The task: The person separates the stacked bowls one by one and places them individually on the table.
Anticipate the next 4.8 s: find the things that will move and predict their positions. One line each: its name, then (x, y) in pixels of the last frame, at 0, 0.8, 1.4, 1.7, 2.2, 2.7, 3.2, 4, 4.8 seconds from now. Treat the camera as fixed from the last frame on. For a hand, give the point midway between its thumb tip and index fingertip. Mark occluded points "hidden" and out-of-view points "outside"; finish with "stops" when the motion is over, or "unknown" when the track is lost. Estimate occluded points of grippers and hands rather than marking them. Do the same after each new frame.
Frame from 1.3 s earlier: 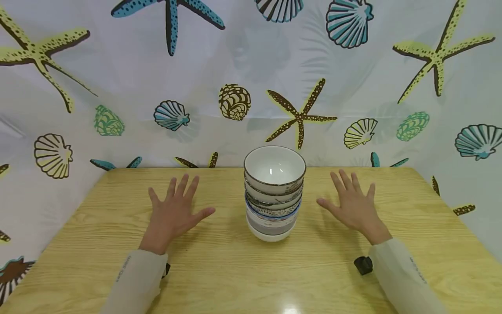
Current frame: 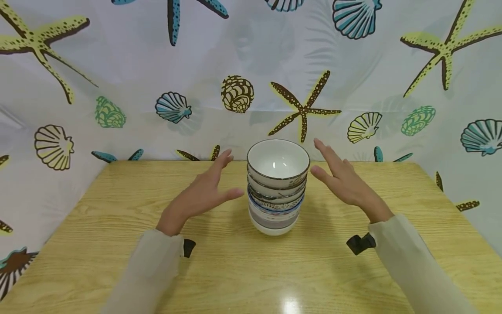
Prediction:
white bowl with brown rim: (278, 163) (278, 163) (278, 163) (278, 163) (277, 162) (277, 161) (280, 159) (302, 147) (333, 151)
left hand: (227, 167) (248, 161) stops
right hand: (294, 152) (275, 154) (268, 159) (268, 158) (266, 159) (267, 158) (271, 154) (294, 144) (319, 149)

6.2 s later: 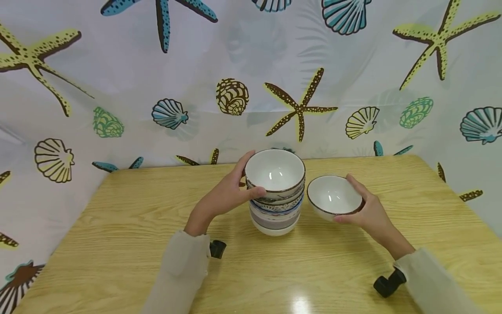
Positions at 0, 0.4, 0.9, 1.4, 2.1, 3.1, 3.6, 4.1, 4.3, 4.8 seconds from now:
white bowl with brown rim: (334, 197) (329, 207) (327, 209) stops
right hand: (319, 191) (314, 199) (312, 201) (316, 203) (315, 204) (318, 203) (315, 189) (296, 175) (289, 171) (273, 165)

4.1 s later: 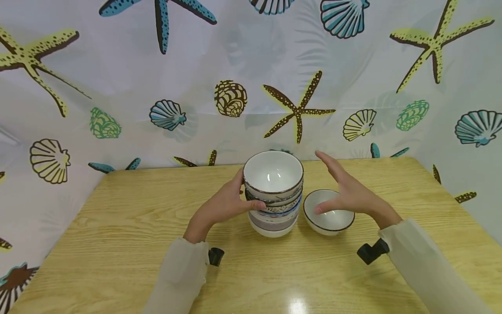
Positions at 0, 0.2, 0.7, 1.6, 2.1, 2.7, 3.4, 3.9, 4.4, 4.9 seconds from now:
brown-rimmed bowl with painted motif: (273, 175) (273, 175) (273, 175) (273, 175) (273, 175) (274, 171) (289, 156) (304, 153) (317, 155) (341, 163)
right hand: (295, 177) (287, 173) (272, 167) (262, 169) (262, 169) (264, 166) (277, 153) (292, 151) (305, 152) (325, 160)

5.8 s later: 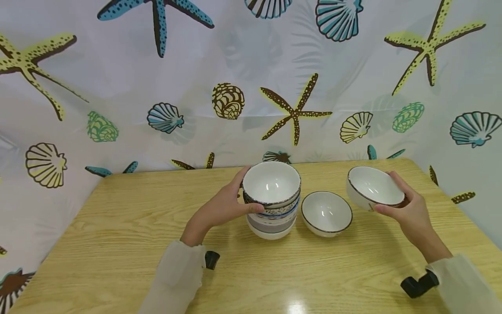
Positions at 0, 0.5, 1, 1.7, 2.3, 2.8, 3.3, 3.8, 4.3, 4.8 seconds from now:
brown-rimmed bowl with painted motif: (374, 189) (384, 201) (381, 206) (379, 210) stops
right hand: (357, 183) (364, 193) (362, 197) (359, 201) (360, 205) (360, 205) (366, 196) (348, 189) (317, 182) (297, 178)

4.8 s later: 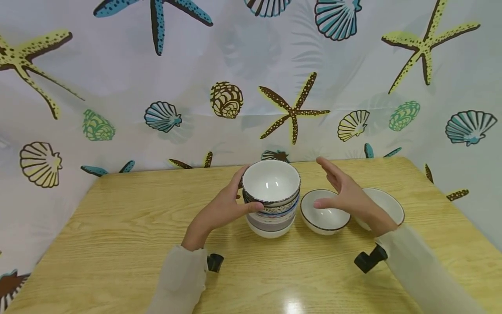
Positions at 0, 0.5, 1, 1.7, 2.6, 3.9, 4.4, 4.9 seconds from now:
white bowl with dark patterned rim: (271, 184) (271, 184) (271, 183) (270, 184) (271, 184) (281, 172) (294, 165) (308, 163)
right hand: (296, 177) (273, 175) (265, 175) (262, 178) (261, 178) (270, 167) (284, 163) (297, 160)

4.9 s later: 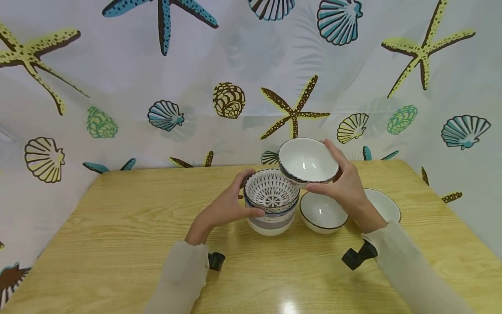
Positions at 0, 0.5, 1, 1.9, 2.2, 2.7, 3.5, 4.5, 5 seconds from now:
white bowl with dark patterned rim: (308, 164) (329, 172) (351, 177) (386, 184) (398, 187) (418, 192) (423, 203) (419, 209) (420, 210)
right hand: (297, 161) (315, 168) (334, 172) (366, 179) (378, 183) (393, 187) (398, 193) (398, 199) (397, 201)

